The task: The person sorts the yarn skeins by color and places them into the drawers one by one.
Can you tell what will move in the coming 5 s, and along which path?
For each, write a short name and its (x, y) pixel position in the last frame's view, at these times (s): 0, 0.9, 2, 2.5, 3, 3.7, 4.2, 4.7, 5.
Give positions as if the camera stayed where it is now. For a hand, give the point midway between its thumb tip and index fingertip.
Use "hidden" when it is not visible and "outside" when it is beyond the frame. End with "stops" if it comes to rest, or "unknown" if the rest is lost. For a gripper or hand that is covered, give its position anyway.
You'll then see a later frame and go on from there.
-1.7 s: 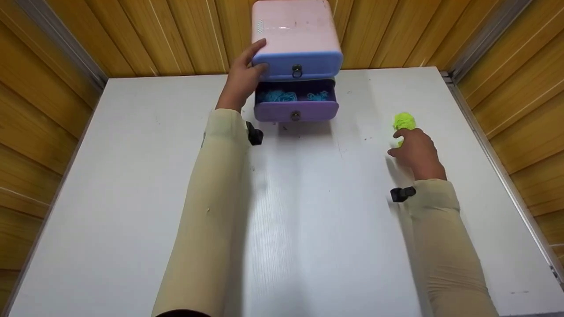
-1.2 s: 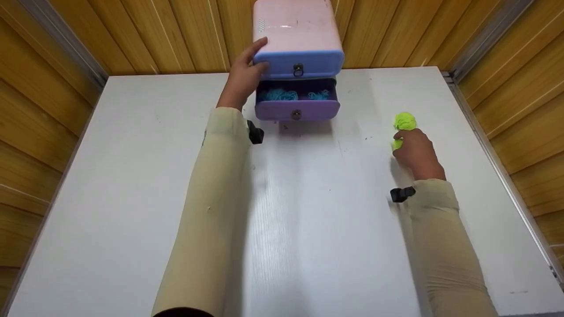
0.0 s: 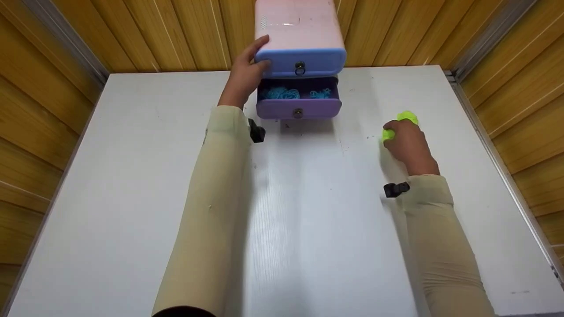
purple drawer with ring pull: (299, 103) (299, 103) (299, 103) (301, 101) (298, 93) (297, 88) stops
small neon green yarn ball: (389, 135) (372, 126) (347, 129) (338, 126) (328, 118) (323, 115) (322, 120) (318, 128) (321, 128)
right hand: (391, 138) (375, 129) (345, 127) (337, 123) (327, 111) (324, 106) (321, 118) (319, 131) (312, 122)

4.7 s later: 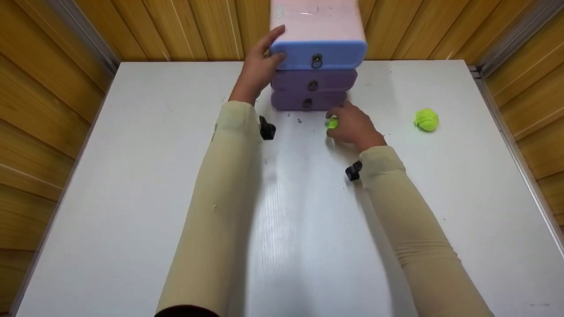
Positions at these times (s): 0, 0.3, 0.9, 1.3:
small neon green yarn ball: (333, 124) (336, 125) (341, 126) (344, 126)
right hand: (333, 127) (326, 118) (318, 109) (316, 110)

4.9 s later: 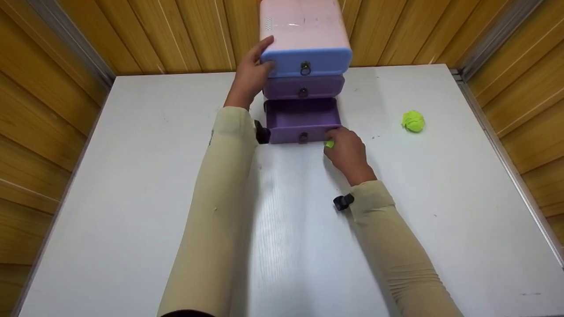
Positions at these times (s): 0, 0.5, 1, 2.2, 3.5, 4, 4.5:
small neon green yarn ball: (330, 144) (332, 149) (333, 142) (328, 114) (310, 122) stops
right hand: (332, 146) (336, 152) (335, 148) (329, 115) (352, 113) (376, 110) (398, 110)

